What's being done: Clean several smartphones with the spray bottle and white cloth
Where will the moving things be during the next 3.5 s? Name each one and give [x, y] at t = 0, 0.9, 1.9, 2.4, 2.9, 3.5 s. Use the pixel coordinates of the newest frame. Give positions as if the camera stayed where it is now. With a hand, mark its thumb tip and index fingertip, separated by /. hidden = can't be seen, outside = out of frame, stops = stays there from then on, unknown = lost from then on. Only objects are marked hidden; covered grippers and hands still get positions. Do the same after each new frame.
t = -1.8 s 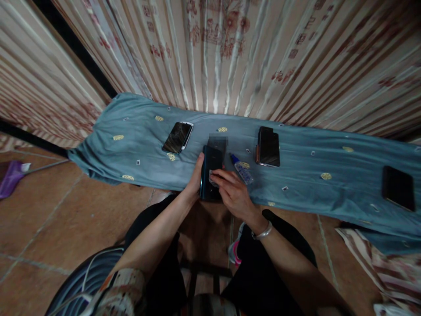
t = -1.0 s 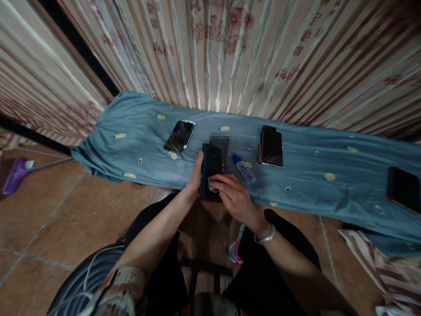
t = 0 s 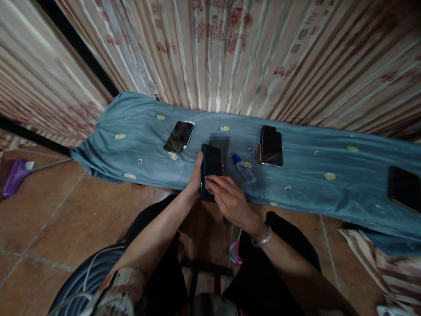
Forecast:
dark blue smartphone: [211, 169] [217, 179] [211, 174] [220, 188] [218, 182] [217, 181]
small white cloth: [209, 187] [221, 162] [216, 172] [225, 159] [227, 162] [222, 162]
left hand: [198, 154]/[221, 160] [212, 156]/[224, 156] [204, 151]/[220, 160] [221, 163]/[228, 169] [212, 159]/[227, 171] [212, 157]/[223, 159]
right hand: [216, 191]/[202, 182] [227, 168]/[217, 157] [223, 178]/[211, 170] [231, 166]/[220, 154] [233, 165]/[223, 155] [228, 170]/[217, 158]

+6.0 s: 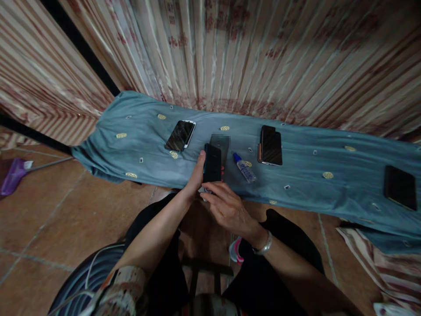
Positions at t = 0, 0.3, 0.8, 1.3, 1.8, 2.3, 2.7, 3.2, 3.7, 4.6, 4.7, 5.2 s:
dark blue smartphone: [212, 168] [208, 168] [204, 167] [203, 166] [204, 167] [212, 173] [215, 177] [217, 176] [213, 171] [208, 169] stops
small white cloth: [203, 190] [210, 186] [218, 183] [221, 184] [223, 187] [222, 173] [225, 170] [213, 177] [213, 183] [209, 190] [206, 189] [206, 181]
left hand: [201, 150]/[221, 162] [195, 150]/[218, 157] [189, 149]/[213, 154] [186, 150]/[211, 152] [189, 150]/[214, 153] [200, 156]/[219, 157] [205, 157]/[222, 159] [208, 159]/[223, 161] [202, 156]/[222, 157] [193, 154]/[217, 157] [193, 154]/[218, 156] [195, 155]/[215, 155]
right hand: [212, 201]/[197, 196] [215, 200]/[202, 200] [222, 196]/[210, 196] [228, 189]/[216, 189] [230, 185]/[220, 188] [230, 176]/[218, 176] [232, 173]/[221, 171] [221, 180]/[207, 177] [222, 185]/[208, 185] [217, 195]/[204, 189] [211, 197]/[201, 188] [210, 192]/[202, 179]

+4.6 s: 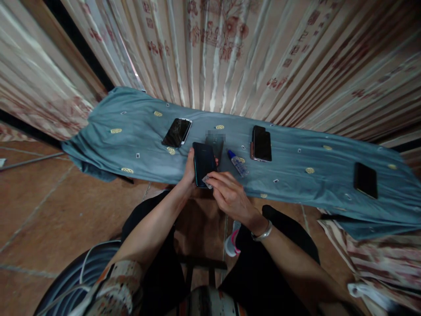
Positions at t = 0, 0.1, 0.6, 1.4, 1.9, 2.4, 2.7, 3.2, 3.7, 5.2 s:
dark blue smartphone: [205, 164] [205, 164] [206, 161] [231, 154] [232, 169] [230, 173] [230, 173] [228, 174] [220, 178] [223, 168]
small white cloth: [207, 182] [205, 181] [204, 174] hidden hidden hidden hidden hidden [223, 157] [238, 159]
left hand: [190, 150]/[214, 153] [190, 150]/[214, 152] [192, 151]/[212, 151] [202, 154]/[213, 166] [209, 162]/[231, 177] [213, 170]/[231, 180] [216, 171]/[233, 179] [224, 174]/[232, 181] [220, 171]/[224, 179] [218, 166]/[228, 174]
right hand: [214, 187]/[202, 182] [209, 189]/[200, 180] [208, 184]/[200, 172] [253, 147]/[249, 144] [256, 149]/[254, 150] [247, 153]/[246, 152] [246, 151]/[245, 150] [242, 150]/[235, 145] [230, 168]/[217, 157] [239, 153]/[234, 149]

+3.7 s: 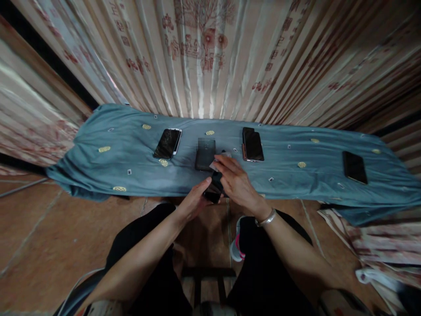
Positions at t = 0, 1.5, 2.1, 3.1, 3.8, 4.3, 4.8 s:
dark blue smartphone: [214, 186] [217, 175] [217, 165] [206, 174] [195, 172] [193, 169] [185, 166]
small white cloth: [216, 164] [231, 163] [227, 166] [220, 178] [213, 191] [208, 194] [207, 212]
left hand: [213, 179]/[220, 186] [211, 174]/[222, 180] [209, 170]/[219, 172] [193, 156]/[216, 163] [186, 152]/[201, 157] [199, 162]/[193, 152] [186, 154]/[188, 154]
right hand: [224, 174]/[209, 164] [231, 158]/[226, 154] [223, 159]/[225, 161] [212, 171]/[214, 170] [208, 182]/[206, 182] [203, 184]/[203, 186] [204, 197]/[202, 203]

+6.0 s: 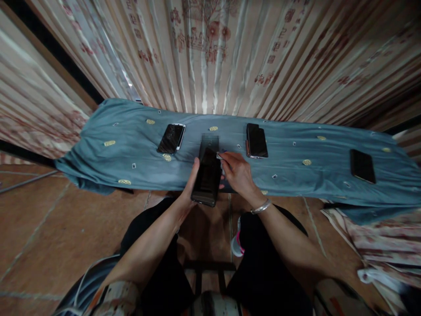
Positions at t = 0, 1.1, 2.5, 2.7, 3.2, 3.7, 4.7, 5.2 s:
small white cloth: [219, 157] [208, 160] [196, 190] [197, 189] [207, 188] [211, 189] [217, 174] [224, 165]
left hand: [197, 158]/[217, 164] [204, 162]/[214, 163] [199, 161]/[218, 167] [199, 161]/[217, 165] [196, 158]/[215, 164] [196, 158]/[214, 163] [205, 156]/[213, 163] [207, 160]/[220, 164]
right hand: [223, 161]/[215, 155] [216, 169]/[202, 161] [206, 194]/[190, 192] [207, 193]/[193, 194] [215, 192]/[205, 198] [220, 191]/[207, 193] [225, 181]/[211, 175] [230, 173]/[218, 166]

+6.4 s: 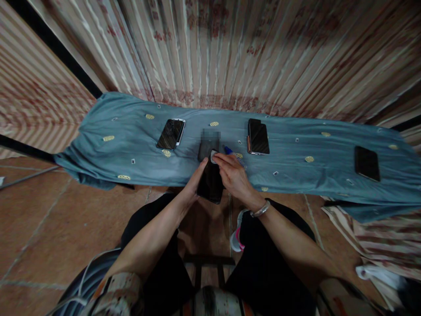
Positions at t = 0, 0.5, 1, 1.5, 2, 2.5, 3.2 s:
dark blue smartphone: [210, 178] [209, 173] [209, 166] [207, 165] [210, 165] [210, 175] [215, 184]
small white cloth: [214, 157] [205, 166] [200, 174] [193, 184] [198, 177] [205, 167] [216, 158]
left hand: [208, 158]/[215, 157] [203, 160]/[209, 159] [200, 156]/[214, 155] [199, 156]/[214, 157] [202, 156]/[218, 160] [205, 162]/[211, 163] [212, 162]/[221, 167]
right hand: [222, 167]/[208, 158] [215, 176]/[200, 168] [209, 184]/[193, 176] [205, 194]/[187, 187] [209, 188]/[191, 179] [214, 177]/[199, 168] [223, 167]/[210, 157]

